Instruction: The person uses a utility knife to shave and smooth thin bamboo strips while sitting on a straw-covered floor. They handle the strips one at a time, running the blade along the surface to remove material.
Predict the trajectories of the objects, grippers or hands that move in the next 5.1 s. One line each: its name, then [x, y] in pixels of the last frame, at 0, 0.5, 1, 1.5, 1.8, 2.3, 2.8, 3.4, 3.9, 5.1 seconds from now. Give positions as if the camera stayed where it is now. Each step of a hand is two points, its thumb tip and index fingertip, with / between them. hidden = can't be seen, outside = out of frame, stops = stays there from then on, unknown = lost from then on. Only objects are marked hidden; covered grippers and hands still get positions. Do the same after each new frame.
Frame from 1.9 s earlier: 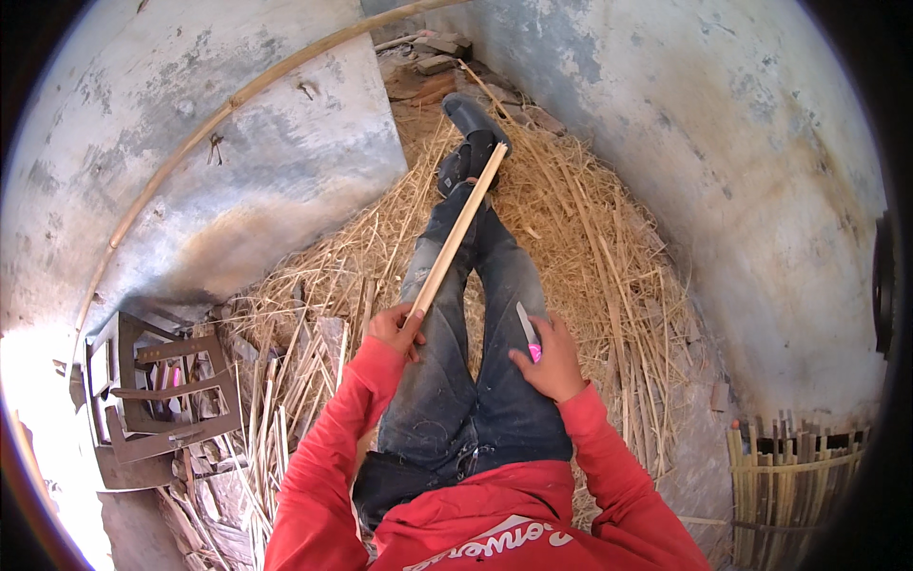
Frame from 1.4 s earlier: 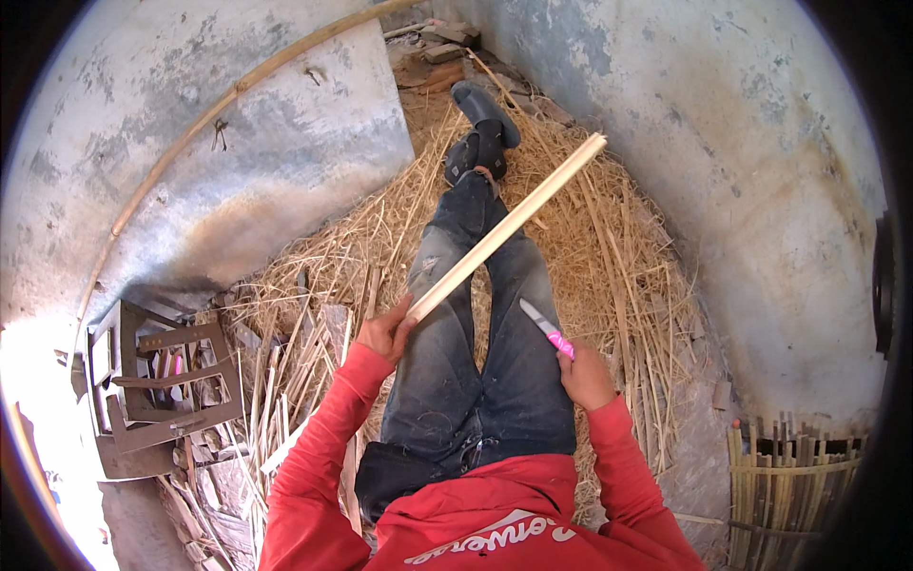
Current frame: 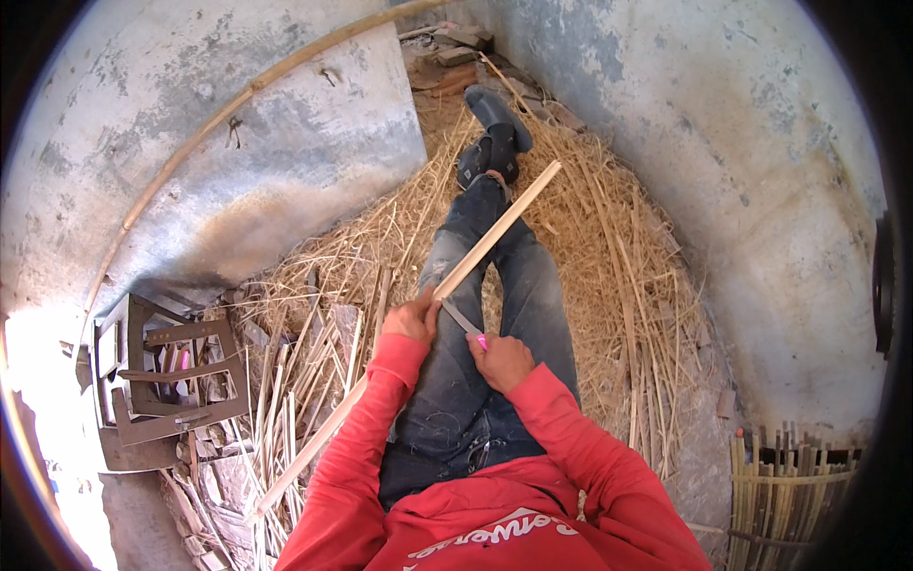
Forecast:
long flat bamboo strip: [428, 305] [423, 317] [423, 328] [408, 343] [410, 340] [424, 332] [423, 334] [439, 323] [448, 312] [478, 278]
pink-handled knife: [475, 335] [476, 340] [532, 307] [545, 247] [542, 245] [447, 310] [518, 278] [519, 273] [536, 259] [515, 269]
left hand: [437, 303]/[430, 292] [420, 325]/[412, 316] [415, 340]/[408, 329] [390, 361]/[387, 347] [390, 360]/[388, 348] [411, 347]/[405, 337] [425, 339]/[413, 339] [300, 429]/[286, 417] [303, 427]/[285, 433] [402, 354]/[396, 367]
right hand: [469, 339]/[487, 348] [472, 339]/[492, 349] [536, 304]/[533, 296] [542, 246]/[544, 226] [540, 250]/[539, 228] [460, 322]/[448, 302] [518, 282]/[522, 260] [519, 276]/[519, 254] [533, 264]/[534, 240] [515, 274]/[515, 252]

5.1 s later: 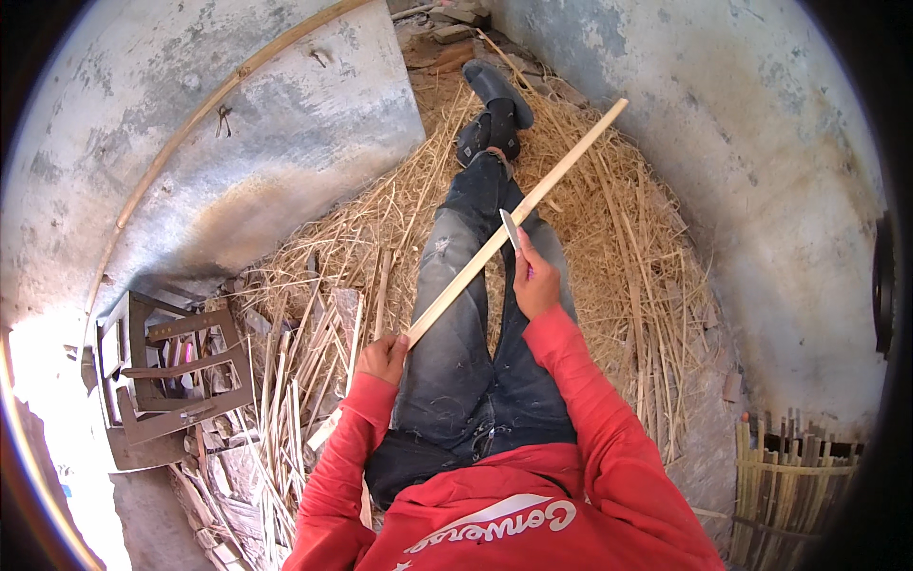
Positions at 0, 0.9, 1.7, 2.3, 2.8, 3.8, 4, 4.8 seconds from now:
long flat bamboo strip: [481, 258] [473, 257] [473, 254] [476, 256] [473, 251] [477, 234] stops
pink-handled knife: [519, 248] [433, 309] [477, 253] [489, 249] [472, 259] [488, 220] [485, 230] [453, 270]
left hand: [404, 339]/[399, 352] [418, 317]/[415, 336] [420, 345]/[411, 345] [420, 329]/[419, 344] [403, 344]/[399, 366] [396, 356]/[398, 377] [397, 356]/[399, 377] [404, 353]/[404, 374]
right hand: [520, 254]/[519, 231] [454, 320]/[437, 298] [481, 263]/[473, 239] [492, 259]/[484, 236] [478, 270]/[469, 244] [495, 231]/[485, 208] [493, 244]/[483, 221] [475, 285]/[457, 263]

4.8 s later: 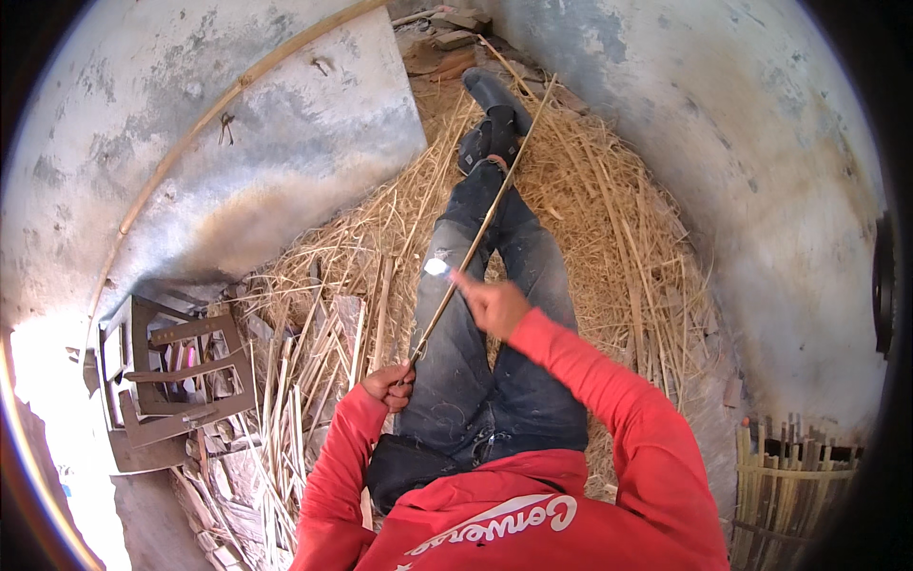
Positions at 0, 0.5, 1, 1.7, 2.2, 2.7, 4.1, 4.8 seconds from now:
pink-handled knife: [455, 277] [438, 323] [435, 347] [500, 234] [498, 231] [500, 239] [436, 340] [475, 262]
right hand: [477, 292]/[459, 271] [462, 334]/[442, 312] [457, 354]/[436, 337] [498, 252]/[490, 227] [500, 247]/[493, 224] [498, 258]/[489, 237] [454, 356]/[434, 336] [481, 276]/[470, 252]

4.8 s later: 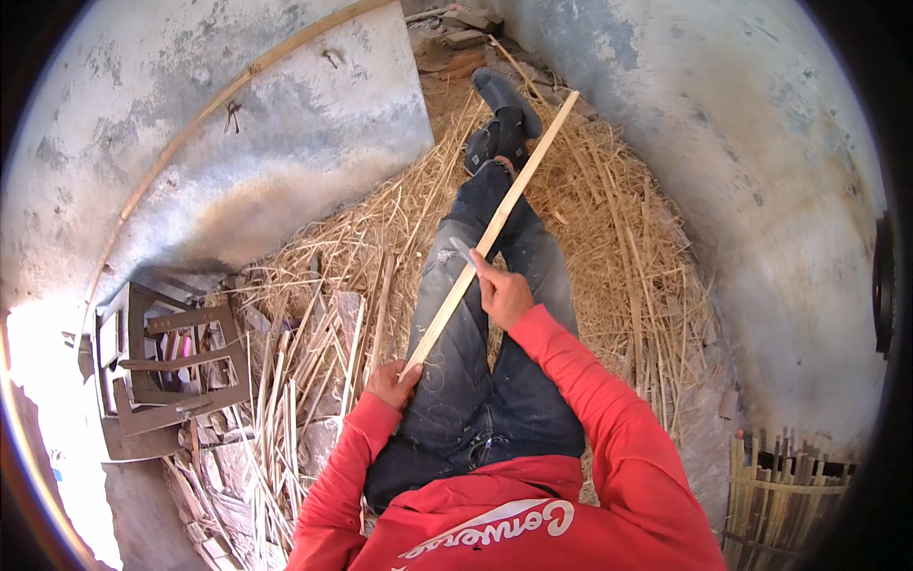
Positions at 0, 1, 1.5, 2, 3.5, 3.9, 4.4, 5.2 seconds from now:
long flat bamboo strip: [494, 230] [491, 228] [482, 211] [498, 176] [299, 160] [327, 221] [377, 264] [417, 322]
pink-handled knife: [476, 264] [485, 249] [479, 329] [507, 231] [669, 267] [552, 285] [580, 293] [603, 243]
left hand: [419, 368]/[415, 380] [420, 367]/[409, 375] [405, 345]/[395, 352] [432, 285]/[423, 276] [340, 215]/[345, 211] [441, 248]/[439, 237] [329, 246]/[345, 238] [396, 347]/[378, 345]
right hand: [482, 278]/[472, 253] [490, 261]/[481, 238] [473, 336]/[469, 308] [469, 235]/[494, 219] [647, 259]/[659, 254] [512, 295]/[521, 276] [556, 301]/[561, 299] [574, 249]/[583, 245]

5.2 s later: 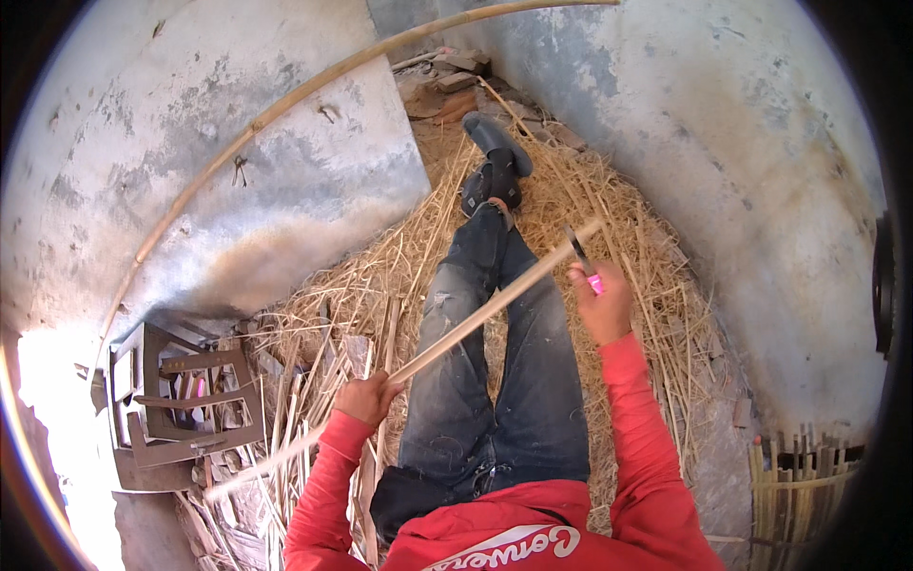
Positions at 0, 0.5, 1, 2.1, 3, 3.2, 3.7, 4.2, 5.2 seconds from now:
long flat bamboo strip: [421, 361] [422, 378] [410, 394] [405, 403] [411, 388] [417, 375] [419, 379] [419, 383] [432, 354]
pink-handled knife: [591, 273] [465, 364] [490, 301] [481, 319] [514, 268] [521, 256] [517, 260] [484, 302] [462, 331]
left hand: [401, 385]/[384, 384] [427, 385]/[410, 390] [390, 431]/[373, 438] [374, 463]/[359, 471] [377, 450]/[362, 457] [390, 427]/[377, 437] [380, 417]/[373, 435] [389, 412]/[381, 432] [359, 453]/[355, 445]
right hand: [563, 282]/[572, 277] [456, 364]/[477, 370] [487, 304]/[505, 321] [471, 321]/[497, 327] [559, 228]/[564, 242] [522, 258]/[523, 256] [520, 266]/[513, 246] [492, 311]/[482, 289] [476, 337]/[464, 315]

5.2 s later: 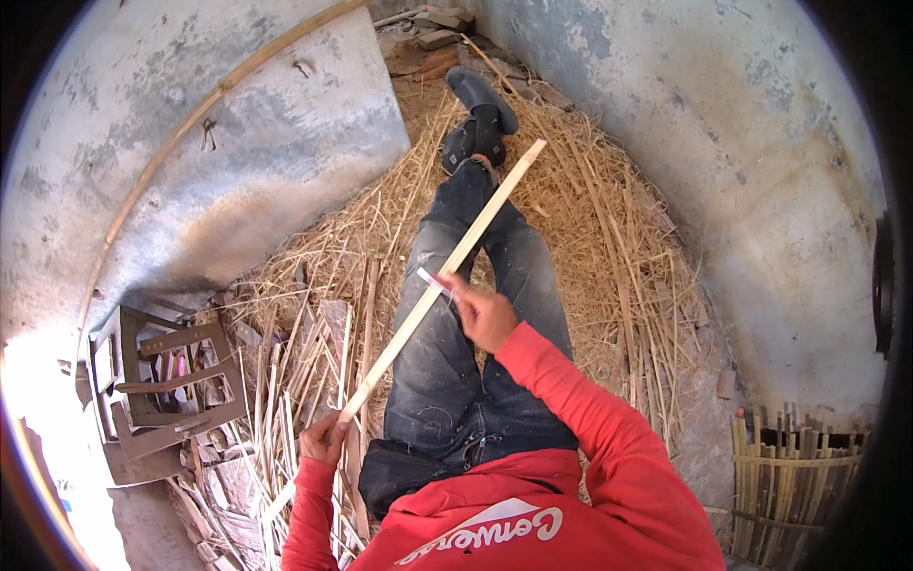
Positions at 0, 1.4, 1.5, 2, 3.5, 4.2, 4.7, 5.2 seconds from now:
long flat bamboo strip: [415, 317] [429, 311] [424, 316] [424, 329] [436, 310] [446, 297] [440, 296] [438, 300]
pink-handled knife: [448, 293] [514, 259] [524, 231] [522, 231] [491, 261] [462, 308] [464, 316] [464, 289]
left hand: [344, 425]/[339, 416] [359, 387]/[378, 401] [359, 405]/[367, 412] [353, 407]/[342, 413] [359, 388]/[347, 389] [403, 359]/[391, 364] [405, 360]/[393, 370] [408, 357]/[397, 360]
right hand: [462, 299]/[450, 276] [512, 266]/[514, 238] [524, 241]/[524, 211] [522, 238]/[518, 211] [496, 275]/[488, 245] [463, 316]/[453, 289] [466, 315]/[447, 294] [462, 288]/[472, 305]

